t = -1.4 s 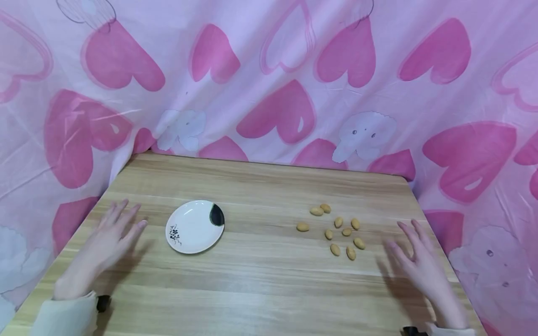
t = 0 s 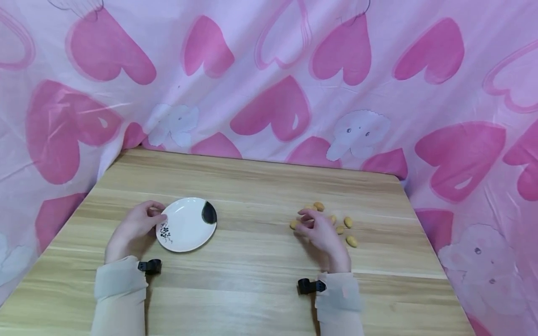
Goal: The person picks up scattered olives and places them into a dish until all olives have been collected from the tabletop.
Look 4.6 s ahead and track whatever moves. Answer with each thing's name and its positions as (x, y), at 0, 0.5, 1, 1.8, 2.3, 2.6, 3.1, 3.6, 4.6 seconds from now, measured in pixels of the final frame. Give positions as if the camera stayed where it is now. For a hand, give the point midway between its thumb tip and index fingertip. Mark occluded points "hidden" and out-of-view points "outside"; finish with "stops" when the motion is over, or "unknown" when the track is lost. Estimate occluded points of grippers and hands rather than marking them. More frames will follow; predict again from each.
yellow olive: (293, 225) (292, 226) (277, 224) (218, 231) (191, 214) (184, 212) stops
right hand: (298, 222) (293, 229) (277, 227) (216, 235) (188, 217) (180, 214) (178, 212) (166, 206) (258, 237)

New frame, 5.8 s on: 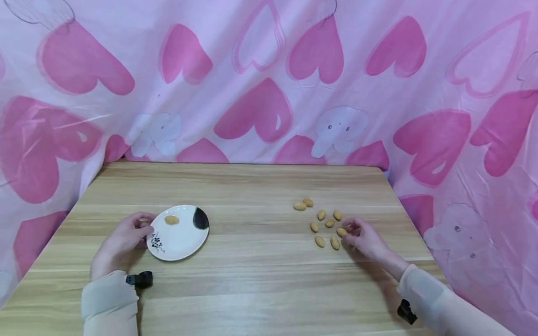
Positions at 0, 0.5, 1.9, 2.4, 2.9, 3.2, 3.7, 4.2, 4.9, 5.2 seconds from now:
yellow olive: (341, 232) (341, 232) (256, 214) (206, 210) (184, 207) (182, 209) (182, 214) stops
right hand: (346, 234) (343, 236) (256, 219) (204, 216) (182, 209) (179, 213) (179, 217) (183, 208) (253, 224) (284, 232)

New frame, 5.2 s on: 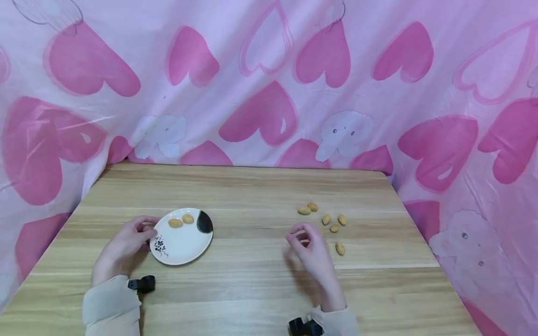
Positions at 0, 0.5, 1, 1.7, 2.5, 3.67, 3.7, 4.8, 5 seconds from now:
yellow olive: (340, 248) (340, 248) (339, 247) (344, 230) (293, 209) (200, 233) (199, 232) (194, 226) (194, 226)
right hand: (290, 237) (341, 235) (343, 246) (344, 234) (292, 212) (198, 241) (198, 239) (196, 214) (216, 209)

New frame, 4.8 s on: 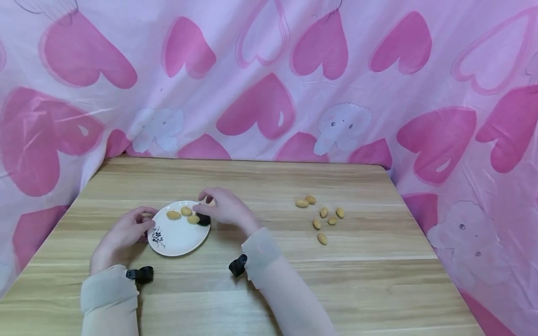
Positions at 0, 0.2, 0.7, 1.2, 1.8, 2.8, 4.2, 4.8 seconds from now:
yellow olive: (322, 238) (322, 238) (322, 238) (322, 238) (321, 238) (310, 230) (277, 205) (234, 213)
right hand: (194, 207) (214, 201) (272, 208) (327, 220) (323, 235) (312, 232) (274, 208) (230, 217)

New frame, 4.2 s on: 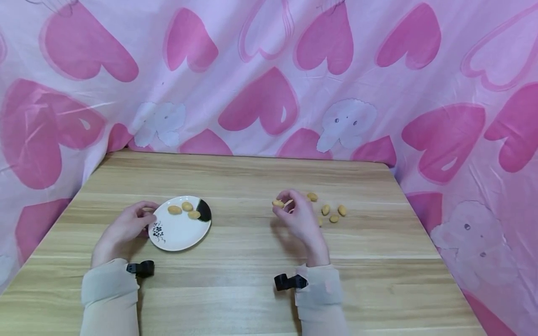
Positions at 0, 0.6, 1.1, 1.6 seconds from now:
yellow olive: (278, 203) (234, 210) (198, 213) (195, 219)
right hand: (276, 205) (231, 214) (194, 217) (191, 222)

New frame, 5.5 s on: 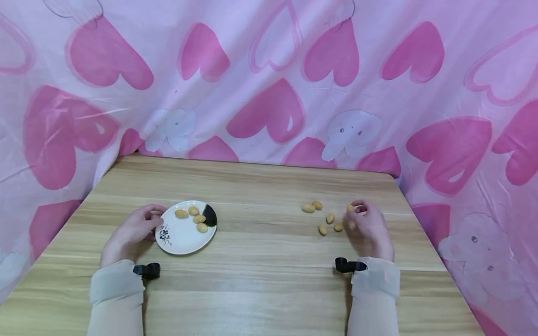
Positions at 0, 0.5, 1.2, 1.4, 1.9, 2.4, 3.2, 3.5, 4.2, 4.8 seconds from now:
yellow olive: (351, 208) (335, 200) (300, 200) (284, 203) (246, 216) (211, 231) (196, 235) (200, 232) stops
right hand: (352, 210) (335, 201) (299, 203) (282, 207) (244, 220) (207, 235) (193, 239) (194, 236) (212, 210) (312, 201)

